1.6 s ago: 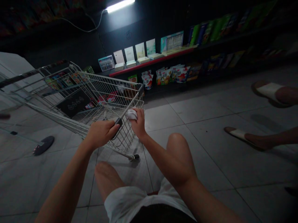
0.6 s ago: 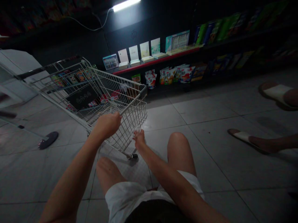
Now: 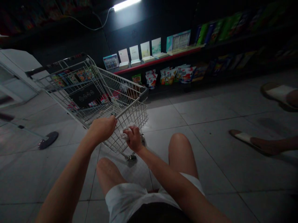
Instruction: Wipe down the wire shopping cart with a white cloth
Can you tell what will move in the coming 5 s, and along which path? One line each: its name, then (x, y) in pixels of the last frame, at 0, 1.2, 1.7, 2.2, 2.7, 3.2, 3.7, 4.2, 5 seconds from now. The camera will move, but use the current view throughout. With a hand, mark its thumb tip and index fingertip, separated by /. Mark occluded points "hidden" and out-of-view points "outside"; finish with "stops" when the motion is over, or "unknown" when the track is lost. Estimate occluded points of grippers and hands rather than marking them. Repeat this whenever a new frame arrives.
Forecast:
white cloth: (126, 134) (138, 99) (141, 117) (142, 105) (142, 108) (149, 107) (128, 130) (139, 123) (132, 140)
right hand: (126, 136)/(124, 132) (138, 105)/(135, 93) (141, 119)/(140, 111) (136, 110)/(139, 101) (139, 112)/(139, 103) (148, 111)/(150, 105) (127, 135)/(125, 127) (137, 127)/(138, 120) (133, 142)/(132, 136)

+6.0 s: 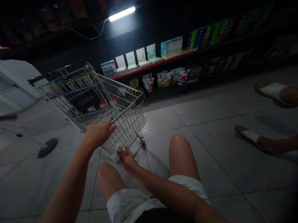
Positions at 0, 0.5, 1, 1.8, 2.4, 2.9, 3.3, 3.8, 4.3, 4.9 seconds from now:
wire shopping cart: (99, 107) (94, 106) (93, 106) (89, 114) (86, 116) (90, 112) (90, 111) (91, 109) (91, 110) (89, 113)
white cloth: (118, 152) (125, 114) (136, 121) (138, 107) (130, 117) (130, 132) (131, 127) (125, 145) (131, 130) (132, 143)
left hand: (114, 127)/(109, 127) (125, 111)/(118, 116) (127, 110)/(123, 119) (112, 127)/(108, 132) (106, 121)/(103, 126) (120, 122)/(116, 129) (120, 124)/(114, 132) (128, 120)/(118, 128) stops
right hand: (119, 151)/(120, 147) (127, 118)/(125, 109) (137, 127)/(134, 118) (140, 109)/(136, 102) (132, 122)/(128, 116) (129, 135)/(128, 128) (133, 128)/(132, 120) (126, 149)/(123, 143) (131, 134)/(129, 128) (134, 145)/(131, 139)

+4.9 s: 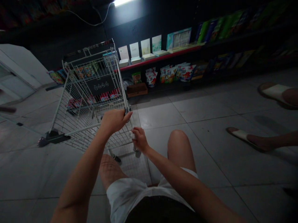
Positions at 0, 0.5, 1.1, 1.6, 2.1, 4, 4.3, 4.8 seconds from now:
wire shopping cart: (94, 102) (96, 101) (95, 102) (93, 102) (91, 103) (134, 89) (137, 90) (139, 90)
white cloth: (134, 136) (138, 133) (125, 132) (140, 116) (121, 98) (131, 140) (128, 127) (122, 118)
left hand: (132, 113)/(123, 119) (132, 112)/(123, 119) (131, 109)/(125, 119) (137, 123)/(123, 120) (133, 136)/(116, 130) (120, 111)/(117, 118) (119, 112)/(116, 118) (117, 112)/(114, 118)
right hand: (135, 137)/(133, 131) (137, 136)/(135, 133) (128, 135)/(124, 131) (138, 121)/(136, 117) (125, 98)/(118, 98) (131, 136)/(133, 136) (125, 128)/(128, 126) (121, 120)/(118, 115)

